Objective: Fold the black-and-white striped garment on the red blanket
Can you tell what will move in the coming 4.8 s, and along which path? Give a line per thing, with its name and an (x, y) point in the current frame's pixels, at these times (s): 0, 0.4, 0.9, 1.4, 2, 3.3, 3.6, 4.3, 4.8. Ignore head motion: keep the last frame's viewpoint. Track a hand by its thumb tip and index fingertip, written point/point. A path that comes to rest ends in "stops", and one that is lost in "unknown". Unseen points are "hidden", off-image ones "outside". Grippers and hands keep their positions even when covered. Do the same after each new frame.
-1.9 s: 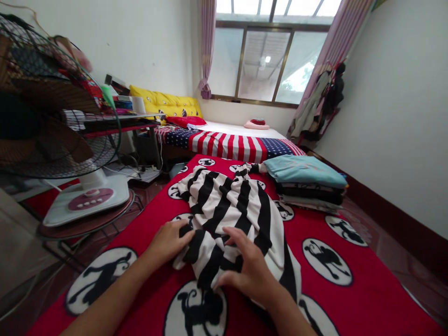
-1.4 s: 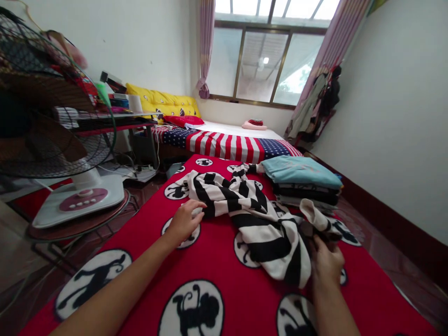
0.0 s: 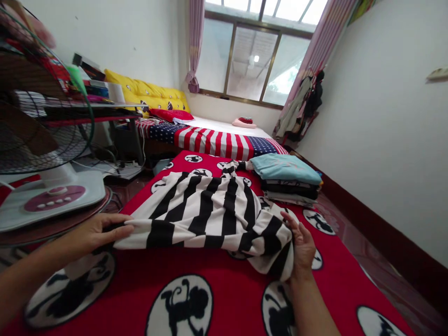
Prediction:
black-and-white striped garment: (214, 213) (210, 218) (208, 237) (209, 226) (217, 237) (212, 230) (212, 233) (203, 232) (204, 231)
left hand: (134, 226)/(134, 232) (152, 259)/(171, 235) (141, 277)/(163, 284) (207, 266)/(220, 252) (215, 235)/(221, 217) (209, 222)/(209, 202) (210, 224)/(211, 208) (181, 182)/(180, 178) (182, 176)/(184, 175)
right hand: (292, 224)/(281, 213) (264, 222)/(263, 220) (296, 272)/(293, 280) (264, 238)/(264, 226) (293, 243)/(292, 237) (241, 171)/(247, 166) (238, 194)/(243, 185) (244, 201)/(247, 194) (244, 201)/(247, 194)

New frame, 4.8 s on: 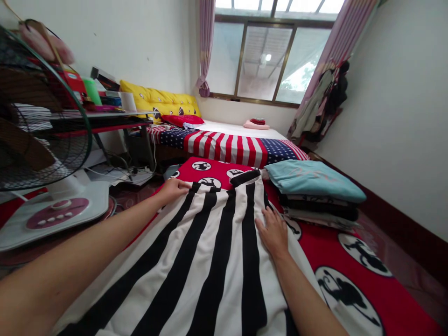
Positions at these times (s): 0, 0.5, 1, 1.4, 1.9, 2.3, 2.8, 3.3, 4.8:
black-and-white striped garment: (210, 257) (219, 248) (219, 250) (216, 257) (221, 256) (225, 256) (229, 260) (232, 271) (228, 268)
left hand: (187, 189)/(189, 186) (183, 180)/(185, 183) (219, 220)/(222, 203) (201, 214)/(195, 201) (209, 219)/(202, 203) (208, 220)/(202, 205) (207, 221)/(202, 207) (190, 206)/(194, 200) (196, 211)/(197, 203)
right hand: (259, 219)/(262, 210) (258, 219)/(261, 209) (261, 218)/(262, 210) (267, 217)/(276, 209) (278, 216)/(286, 212) (299, 279)/(295, 258) outside (323, 294)/(315, 262) (350, 271)/(345, 266)

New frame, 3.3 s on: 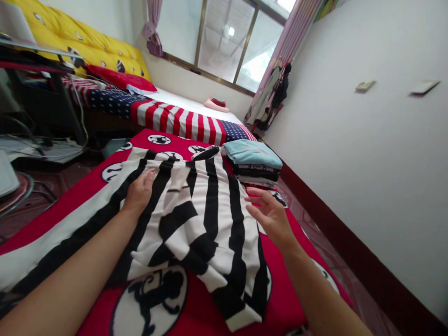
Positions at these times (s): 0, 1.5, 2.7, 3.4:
black-and-white striped garment: (196, 215) (192, 219) (189, 218) (186, 212)
left hand: (152, 173)/(155, 170) (159, 179)/(159, 173) (160, 182)/(162, 175) (158, 177)/(159, 172)
right hand: (251, 208)/(249, 195) (268, 205)/(266, 203) (258, 219)/(260, 218) (291, 210)/(292, 213)

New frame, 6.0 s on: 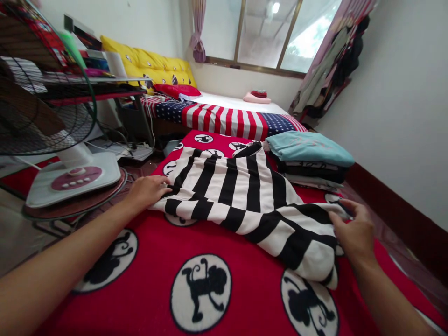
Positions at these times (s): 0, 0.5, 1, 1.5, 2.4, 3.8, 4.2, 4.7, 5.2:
black-and-white striped garment: (242, 198) (233, 193) (239, 195) (238, 193) (236, 194) (230, 190) (230, 190) (228, 190) (225, 190)
left hand: (171, 189)/(170, 185) (166, 216)/(170, 214) (184, 194)/(185, 188) (184, 184)/(187, 181) (168, 204)/(174, 200) (245, 217)/(238, 214) (243, 210)/(235, 209) (240, 209)/(236, 208) (243, 207)/(235, 205)
right hand: (327, 210)/(334, 202) (257, 216)/(258, 211) (258, 218)/(260, 220) (262, 215)/(262, 213) (247, 227)/(242, 229) (314, 220)/(322, 214) (328, 191)/(335, 187) (299, 198)/(305, 191) (378, 188)/(374, 184)

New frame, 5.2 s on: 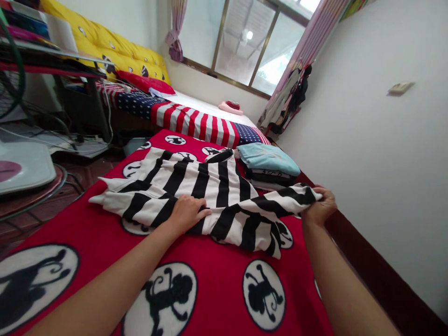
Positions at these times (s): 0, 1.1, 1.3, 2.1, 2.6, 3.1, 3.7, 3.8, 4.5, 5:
left hand: (213, 211)/(205, 209) (165, 178)/(170, 180) (178, 190)/(172, 186) (171, 162)/(167, 168) (148, 176)/(141, 176) (154, 162)/(145, 160) (204, 229)/(216, 215) (199, 229)/(206, 230) (196, 225)/(200, 233) (267, 276)/(274, 250)
right hand: (313, 192)/(311, 190) (253, 205)/(250, 195) (249, 225)/(250, 209) (270, 215)/(265, 208) (257, 226)/(256, 233) (242, 200)/(243, 202) (272, 227)/(273, 224) (274, 243)/(279, 235) (284, 250)/(285, 244) (277, 249)/(276, 247)

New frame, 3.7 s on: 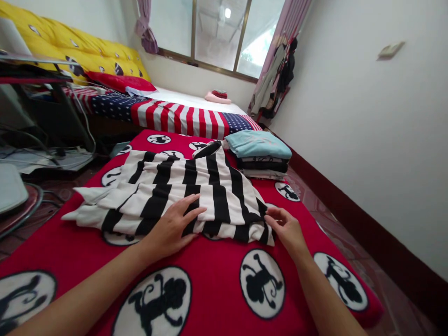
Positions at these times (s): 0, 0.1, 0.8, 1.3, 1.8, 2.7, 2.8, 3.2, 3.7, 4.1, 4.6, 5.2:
black-and-white striped garment: (183, 196) (184, 196) (186, 194) (183, 196) (188, 198) (189, 209) (190, 209) (193, 207) (190, 203) (187, 204) (193, 206) (194, 205)
left hand: (195, 228)/(205, 212) (188, 229)/(196, 229) (185, 226)/(191, 233) (265, 264)/(271, 238) (167, 237)/(180, 235) (80, 252)/(101, 247) (94, 253)/(110, 244) (162, 249)/(170, 239) (175, 216)/(177, 225) (174, 227)/(175, 208) (161, 234)/(161, 211) (167, 215)/(162, 200)
right hand: (266, 216)/(268, 212) (270, 231)/(275, 222) (280, 236)/(281, 230) (274, 236)/(272, 234) (267, 241)/(264, 234) (283, 239)/(275, 239) (277, 237)/(272, 237) (188, 224)/(173, 219) (179, 214)/(178, 193) (243, 216)/(248, 202) (222, 221)/(226, 204) (224, 214)/(228, 199)

